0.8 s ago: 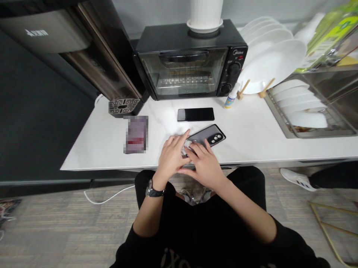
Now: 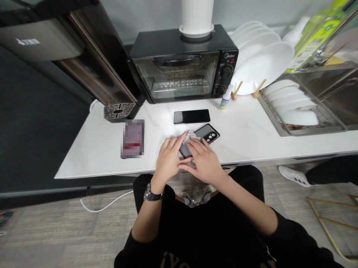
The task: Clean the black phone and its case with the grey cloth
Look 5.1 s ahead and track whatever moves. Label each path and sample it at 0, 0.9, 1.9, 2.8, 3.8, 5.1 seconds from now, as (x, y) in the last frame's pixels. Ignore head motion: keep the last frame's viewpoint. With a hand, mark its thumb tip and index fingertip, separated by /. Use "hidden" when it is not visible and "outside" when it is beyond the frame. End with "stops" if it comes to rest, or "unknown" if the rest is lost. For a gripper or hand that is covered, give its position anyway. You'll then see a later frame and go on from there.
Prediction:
grey cloth: (191, 139) (189, 148) (205, 130) (194, 137) (199, 129) (184, 147)
right hand: (179, 165)/(186, 143) (185, 170)/(187, 154) (196, 147)/(202, 133) (189, 153)/(192, 139) (197, 150)/(199, 137) (182, 174)/(181, 152)

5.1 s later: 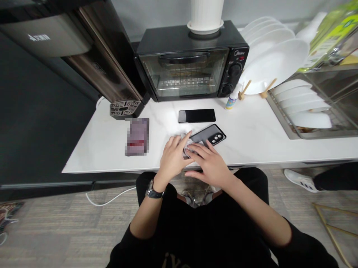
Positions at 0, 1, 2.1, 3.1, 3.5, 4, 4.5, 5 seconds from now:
grey cloth: (188, 147) (197, 139) (211, 128) (210, 130) (210, 125) (210, 126) (205, 128) (200, 132)
right hand: (185, 175)/(185, 152) (194, 158)/(194, 144) (202, 144)/(204, 134) (202, 151)/(204, 137) (204, 147)/(207, 133) (200, 148)/(205, 134) (195, 151)/(199, 135) (190, 158)/(194, 141)

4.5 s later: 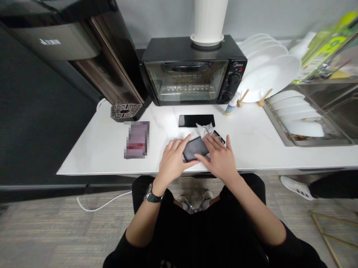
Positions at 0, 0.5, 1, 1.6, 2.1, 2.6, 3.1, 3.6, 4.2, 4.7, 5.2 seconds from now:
grey cloth: (205, 132) (200, 136) (188, 150) (195, 146) (209, 133) (209, 132) (205, 131) (200, 140) (190, 149) (194, 142) (212, 136)
right hand: (195, 154)/(199, 139) (190, 161)/(194, 144) (181, 175)/(185, 153) (196, 164)/(195, 150) (201, 155)/(205, 139) (200, 151)/(206, 136) (192, 154)/(198, 139) (193, 163)/(197, 146) (185, 172)/(187, 154) (192, 160)/(193, 145) (212, 152)/(210, 146)

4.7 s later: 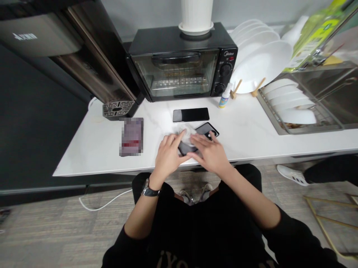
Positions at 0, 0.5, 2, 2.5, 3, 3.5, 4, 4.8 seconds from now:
grey cloth: (189, 136) (205, 129) (183, 144) (182, 146) (198, 134) (205, 127) (195, 130) (204, 130)
right hand: (187, 154)/(188, 140) (206, 145)/(205, 140) (184, 167)/(180, 149) (183, 167)/(179, 153) (198, 159)/(196, 145) (203, 142)/(202, 130) (199, 144)/(195, 134) (198, 147)/(199, 133)

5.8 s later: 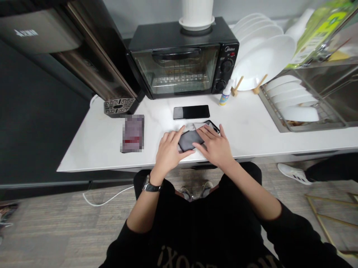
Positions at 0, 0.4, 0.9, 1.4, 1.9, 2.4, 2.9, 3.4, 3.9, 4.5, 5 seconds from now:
translucent phone case with black rim: (199, 137) (199, 136) (198, 137) (199, 136) (199, 135) (194, 134) (199, 133) (204, 132) (202, 134) (203, 133) (203, 130)
grey cloth: (195, 127) (205, 120) (196, 125) (186, 143) (195, 133) (223, 120) (209, 123) (184, 145) (206, 127) (204, 132) (211, 123)
left hand: (194, 150)/(185, 125) (194, 150)/(184, 125) (193, 150)/(184, 124) (191, 148)/(184, 125) (193, 150)/(185, 125) (184, 142)/(179, 132) (190, 141)/(192, 134) (185, 144)/(188, 144) (190, 142)/(192, 138) stops
right hand: (192, 145)/(194, 132) (201, 135)/(201, 126) (196, 141)/(195, 131) (188, 154)/(184, 145) (200, 142)/(195, 141) (235, 122)/(229, 119) (218, 129)/(206, 120) (190, 149)/(178, 139) (205, 138)/(199, 125) (203, 141)/(200, 127) (211, 129)/(208, 119)

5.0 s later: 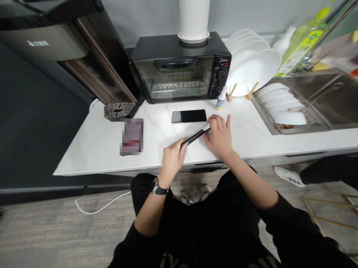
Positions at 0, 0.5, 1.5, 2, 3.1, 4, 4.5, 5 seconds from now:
grey cloth: (208, 127) (202, 129) (181, 143) (199, 132) (207, 125) (205, 126) (192, 134) (196, 133)
left hand: (187, 144)/(189, 140) (187, 144)/(188, 141) (182, 145)/(184, 149) (184, 145)/(187, 144) (186, 144)/(188, 142) (186, 144)/(187, 143) (181, 146)/(184, 148) (183, 144)/(185, 144)
right hand: (208, 132)/(205, 123) (205, 135)/(199, 125) (183, 152)/(175, 142) (188, 146)/(182, 137) (195, 144)/(190, 127) (197, 139)/(191, 129) (182, 152)/(172, 138) (187, 145)/(182, 134)

